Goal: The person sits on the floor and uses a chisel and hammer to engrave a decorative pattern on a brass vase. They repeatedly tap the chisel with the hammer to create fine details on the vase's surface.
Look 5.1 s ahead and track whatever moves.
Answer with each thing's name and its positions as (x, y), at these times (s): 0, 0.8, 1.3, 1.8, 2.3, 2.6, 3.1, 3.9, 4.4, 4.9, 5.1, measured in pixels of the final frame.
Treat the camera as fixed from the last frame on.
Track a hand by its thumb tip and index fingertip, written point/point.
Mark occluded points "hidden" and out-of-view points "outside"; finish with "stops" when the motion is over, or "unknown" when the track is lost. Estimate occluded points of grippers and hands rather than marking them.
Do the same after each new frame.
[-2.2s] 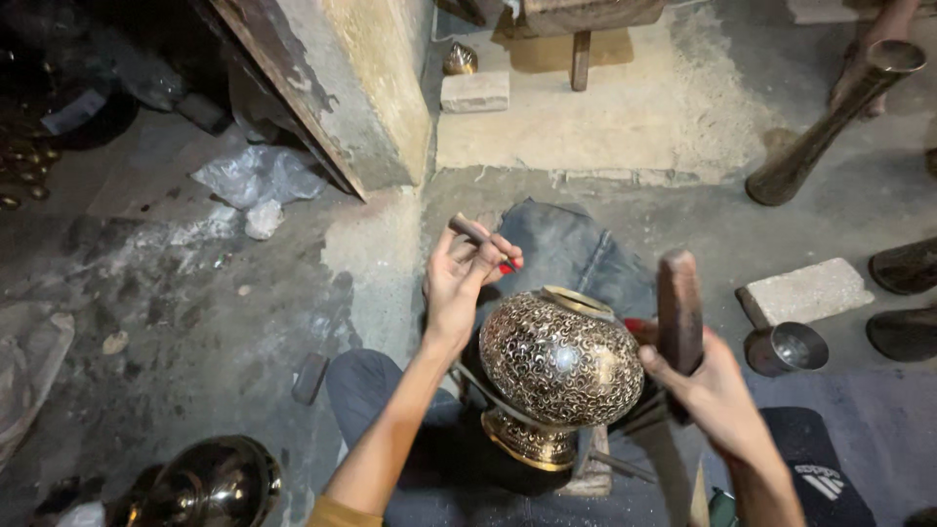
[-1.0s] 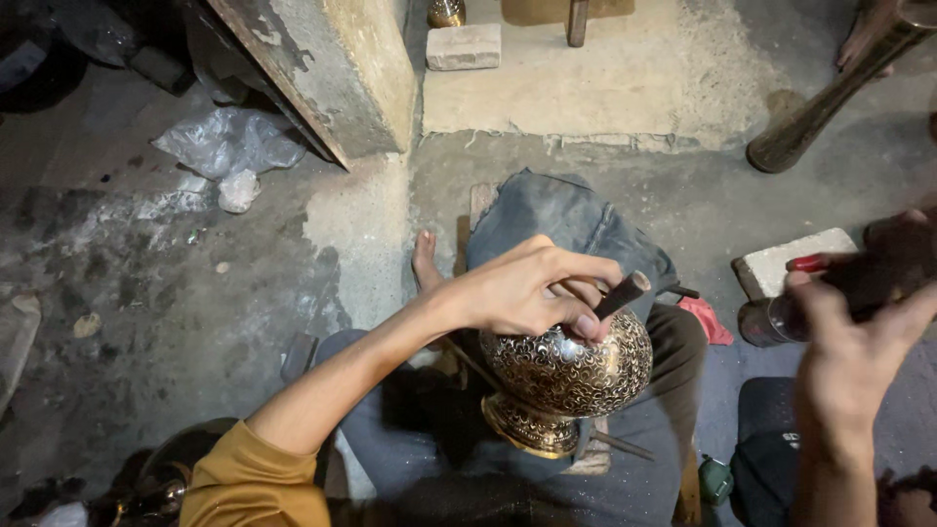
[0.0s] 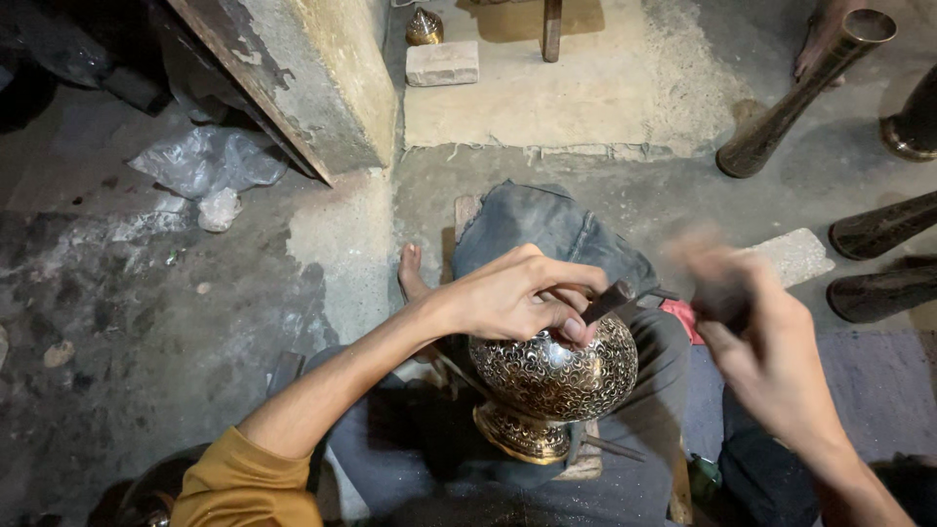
metal chisel: (603, 305) (599, 304) (611, 310) (604, 337) (612, 344) (616, 335) (606, 336) (607, 338) stops
wooden mallet stick: (714, 285) (728, 301) (709, 309) (741, 364) (755, 335) (698, 305) (667, 306) (669, 312) (832, 307) (840, 315) (734, 306)
left hand: (565, 310)/(597, 304) (562, 309)/(605, 305) (576, 319)/(613, 307) (578, 355)/(619, 328) (558, 350)/(611, 336) (566, 336)/(599, 332) (544, 340)/(544, 341) (572, 348)/(594, 335) (572, 333)/(617, 330) (571, 334)/(610, 330) (574, 335)/(618, 333)
right hand: (702, 320)/(711, 263) (695, 325)/(715, 280) (719, 339)/(721, 288) (717, 392)/(736, 356) (744, 361)/(764, 353) (749, 350)/(748, 307) (709, 337)/(697, 288) (707, 346)/(703, 291) (713, 322)/(766, 267) (768, 315)/(829, 274) (728, 345)/(747, 290)

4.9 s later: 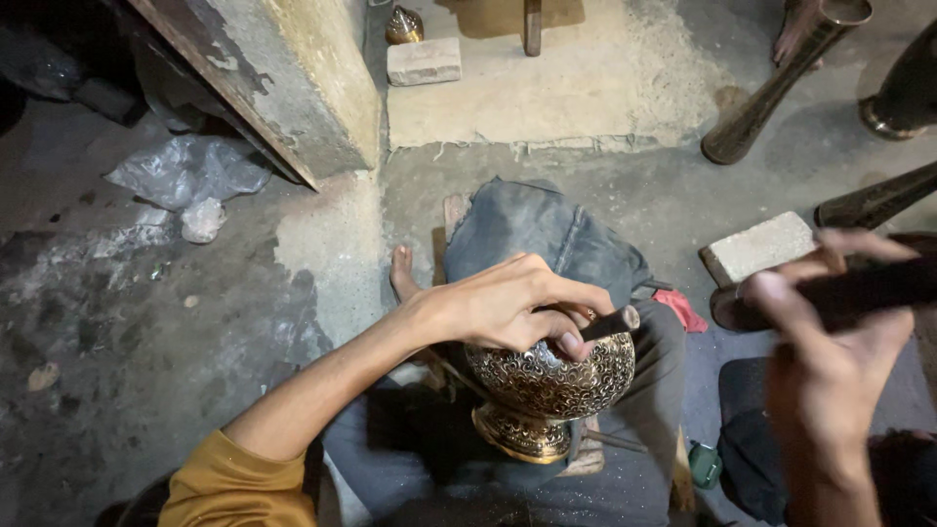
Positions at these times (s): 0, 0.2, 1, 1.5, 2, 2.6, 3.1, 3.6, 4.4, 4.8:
metal chisel: (606, 326) (608, 330) (449, 269) (457, 284) (533, 373) (540, 377) (554, 374) (564, 371) (579, 348) (571, 346)
wooden mallet stick: (842, 294) (730, 291) (705, 349) (722, 347) (724, 352) (685, 330) (578, 358) (632, 333) (648, 283) (662, 255)
left hand: (563, 328)/(603, 322) (567, 329)/(612, 325) (465, 275)/(456, 263) (481, 297)/(471, 286) (503, 379)/(543, 354) (504, 378)/(546, 358) (497, 390)/(518, 384) (533, 388)/(560, 362) (554, 361)/(582, 336) (548, 361)/(573, 344)
right hand: (767, 298)/(829, 252) (725, 331)/(743, 273) (656, 384)/(661, 350) (673, 376)/(695, 357) (673, 378)/(682, 372) (681, 390)/(653, 318) (637, 360)/(615, 290) (693, 378)/(683, 296) (688, 324)/(667, 251) (674, 301)/(667, 229)

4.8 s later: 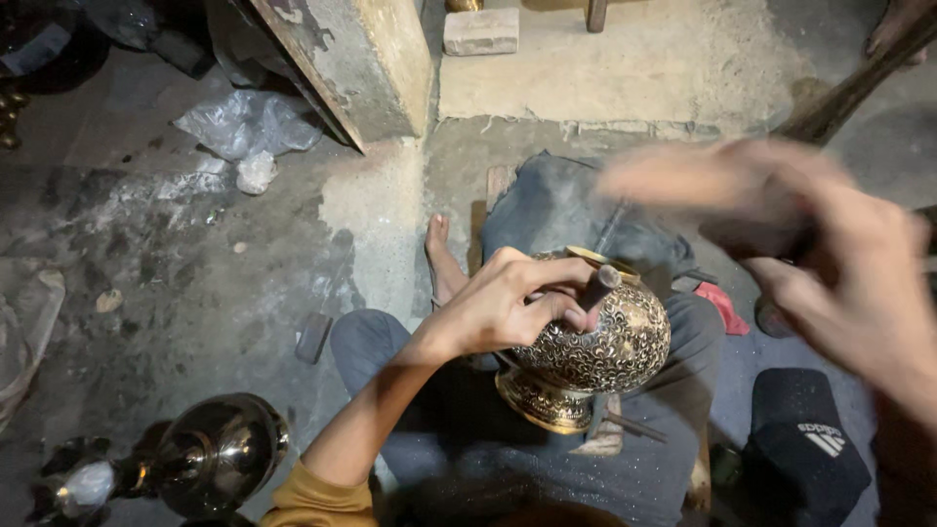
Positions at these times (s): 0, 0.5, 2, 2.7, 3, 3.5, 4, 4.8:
metal chisel: (597, 290) (598, 293) (583, 292) (581, 301) (571, 316) (573, 320) (537, 287) (599, 313)
wooden mallet stick: (710, 198) (698, 213) (751, 237) (663, 251) (626, 294) (659, 285) (758, 350) (690, 280)
left hand: (572, 303)/(600, 288) (567, 305)/(594, 291) (551, 306)/(582, 284) (553, 309)/(583, 288) (545, 314)/(570, 321) (546, 318)/(583, 307) (542, 304)/(552, 292) (559, 311)/(605, 301)
right hand: (716, 251)/(719, 167) (721, 283)/(692, 226) (696, 288)/(690, 225) (689, 295)/(678, 217) (670, 326)/(658, 252) (644, 330)/(660, 250) (700, 361)/(715, 358) (712, 313)/(719, 275)

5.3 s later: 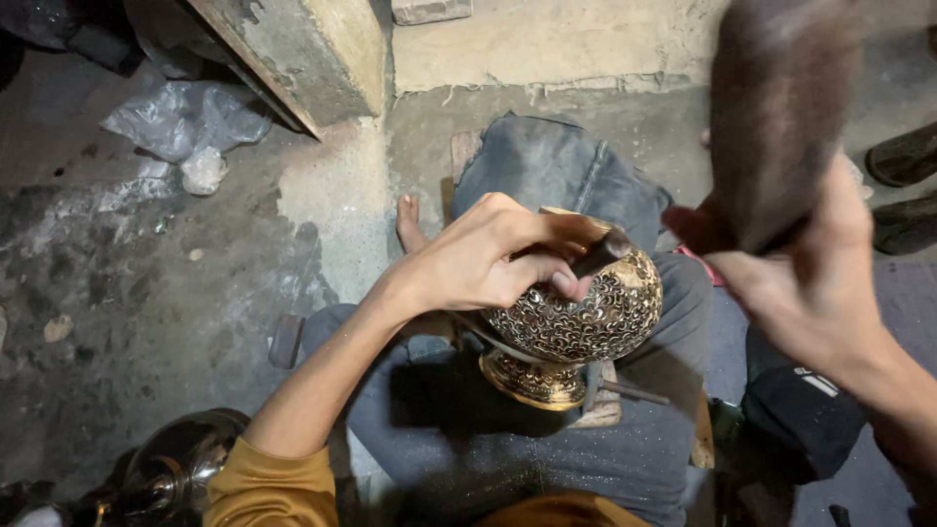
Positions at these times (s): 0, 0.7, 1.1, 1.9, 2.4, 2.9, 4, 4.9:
metal chisel: (599, 255) (591, 264) (587, 264) (596, 258) (564, 250) (586, 289) (594, 306) (585, 329)
wooden mallet stick: (776, 132) (644, 219) (674, 234) (701, 237) (763, 316) (756, 232) (780, 221) (801, 318)
left hand: (548, 262)/(600, 234) (546, 266)/(586, 264) (558, 261)/(608, 244) (552, 257)/(590, 256) (558, 279)/(578, 257) (553, 293)/(596, 278) (563, 315)/(592, 292) (553, 337)/(590, 316)
right hand: (713, 233)/(707, 138) (720, 249)/(700, 179) (724, 260)/(723, 166) (757, 296)/(740, 202) (709, 310)/(717, 313) (786, 273)/(817, 224) (760, 295)/(794, 173) (791, 339)/(794, 262)

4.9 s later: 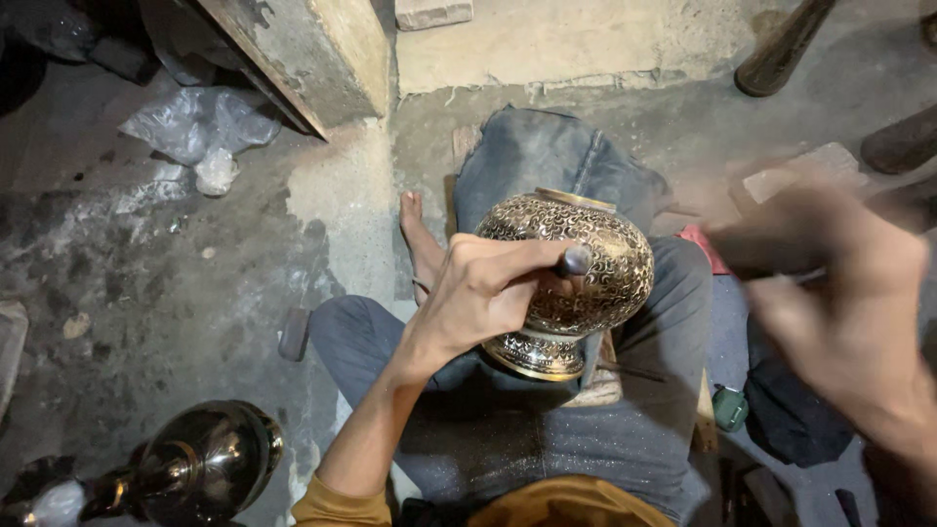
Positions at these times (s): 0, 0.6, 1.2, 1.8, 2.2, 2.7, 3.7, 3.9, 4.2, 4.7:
metal chisel: (570, 265) (501, 194) (609, 224) (607, 235) (614, 233) (618, 238) (622, 227) (614, 235) (632, 227) (635, 228)
wooden mallet stick: (761, 234) (738, 231) (832, 243) (833, 195) (826, 184) (692, 204) (733, 215) (724, 218) (901, 202) (914, 249)
left hand: (541, 276)/(574, 251) (512, 192)/(531, 190) (582, 240)/(618, 215) (570, 246)/(611, 221) (578, 249)/(620, 219) (591, 252)/(591, 226) (573, 225)/(644, 215) (551, 222)/(636, 214) (564, 218)/(642, 211) (574, 222)/(649, 210)
right hand: (756, 259)/(751, 179) (761, 285)/(774, 205) (765, 265)/(802, 236) (761, 225)/(812, 154) (751, 226)/(759, 141) (740, 248)/(745, 152) (785, 240)/(799, 159) (786, 225)/(799, 164) (770, 234)/(801, 167) (783, 256)/(779, 179)

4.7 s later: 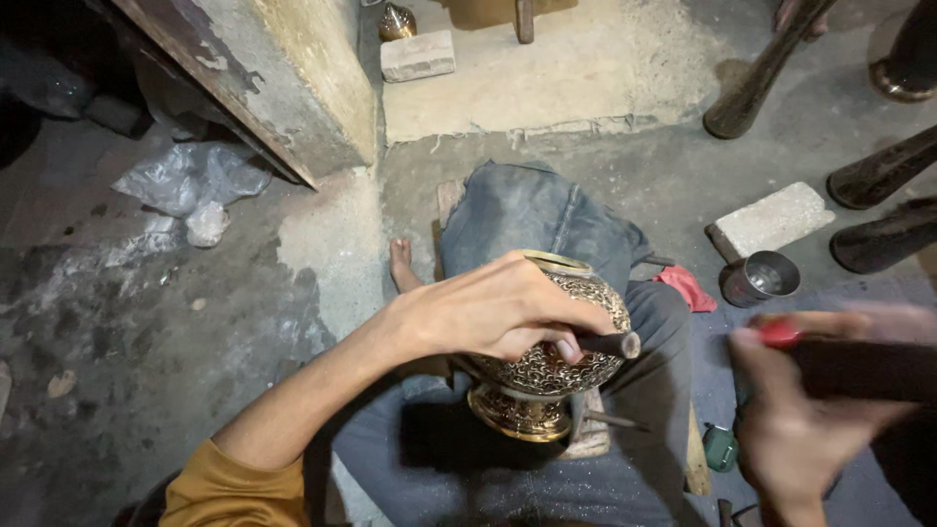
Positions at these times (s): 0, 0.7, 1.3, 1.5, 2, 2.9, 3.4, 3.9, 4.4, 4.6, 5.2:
metal chisel: (603, 344) (592, 284) (616, 304) (612, 304) (610, 304) (613, 306) (604, 299) (441, 220) (457, 219) (522, 265) (594, 257)
wooden mallet stick: (852, 369) (737, 345) (677, 275) (839, 270) (798, 268) (759, 294) (675, 298) (680, 269) (719, 293) (748, 341) (752, 201)
engraved brass vase: (545, 347) (545, 347) (545, 347) (545, 347) (545, 347) (545, 347) (545, 347) (552, 332) (560, 336) stops
left hand: (548, 335)/(615, 329) (575, 304)/(608, 273) (576, 313)/(617, 286) (569, 314)/(610, 292) (568, 313)/(616, 295) (570, 312)/(613, 298) (574, 297)/(614, 290) (457, 221)/(448, 212) (481, 229)/(473, 214) (539, 294)/(535, 278) (569, 279)/(599, 255)
right hand: (742, 360)/(731, 296) (683, 367)/(695, 360) (735, 335)/(750, 283) (735, 275)/(777, 251) (742, 306)/(762, 269) (694, 307)/(719, 272) (709, 331)/(707, 288) (645, 314)/(639, 304) (677, 327)/(700, 308) (667, 350)/(673, 344) (707, 265)/(719, 260)

